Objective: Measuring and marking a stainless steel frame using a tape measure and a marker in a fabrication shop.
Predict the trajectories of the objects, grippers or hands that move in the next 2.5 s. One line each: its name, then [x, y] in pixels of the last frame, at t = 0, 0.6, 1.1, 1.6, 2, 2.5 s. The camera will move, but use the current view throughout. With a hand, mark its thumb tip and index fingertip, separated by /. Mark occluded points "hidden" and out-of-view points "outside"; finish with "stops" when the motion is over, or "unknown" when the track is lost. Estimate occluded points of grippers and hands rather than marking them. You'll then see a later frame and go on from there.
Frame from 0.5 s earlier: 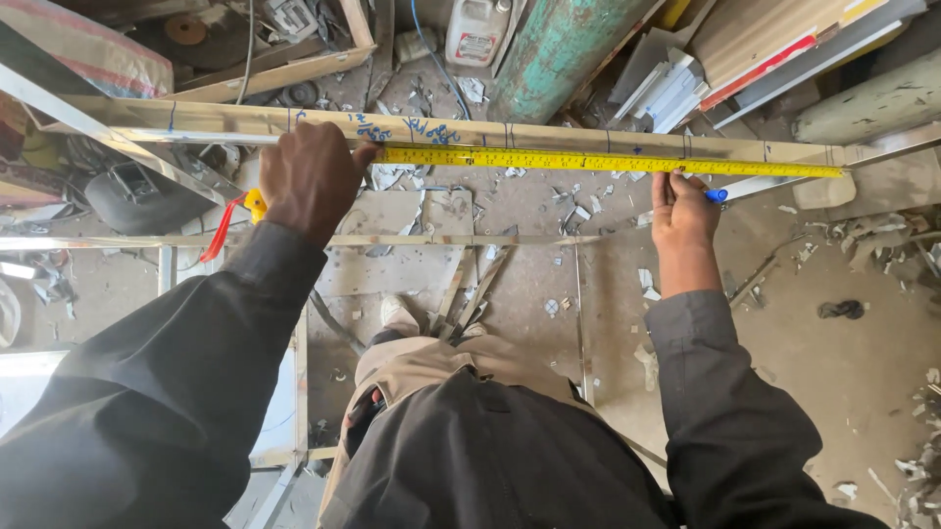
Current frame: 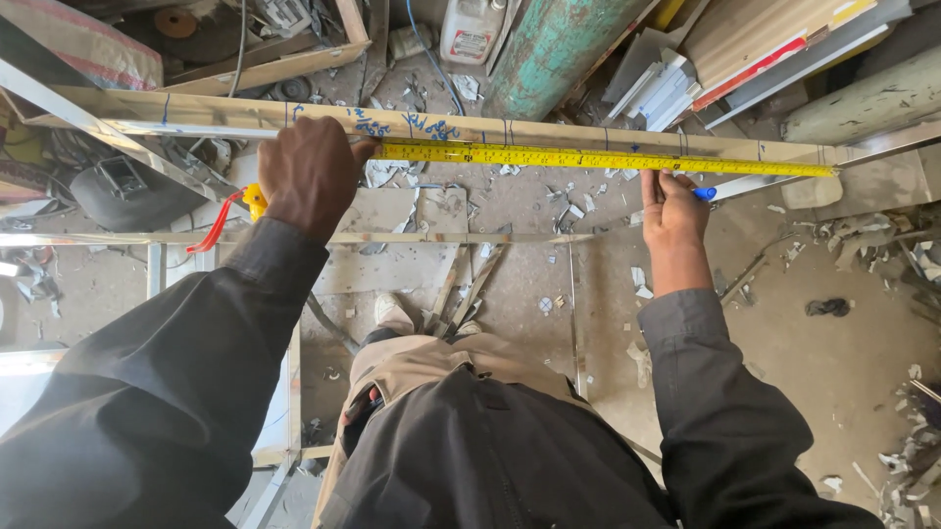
yellow tape measure: [254, 200] [259, 200] [258, 200] [477, 292] [580, 282] [625, 262]
white marker with blue cap: [703, 193] [703, 192] [711, 191] [669, 249] [787, 256] outside
left hand: [375, 150]/[337, 171] [377, 151]/[339, 165] [378, 153]/[340, 167] [572, 238]/[536, 229] [680, 204]/[656, 240] [765, 172]/[698, 223]
right hand: [664, 169]/[678, 178] [665, 170]/[678, 177] [672, 170]/[685, 176] [643, 222]/[671, 223] [779, 202]/[797, 218] outside

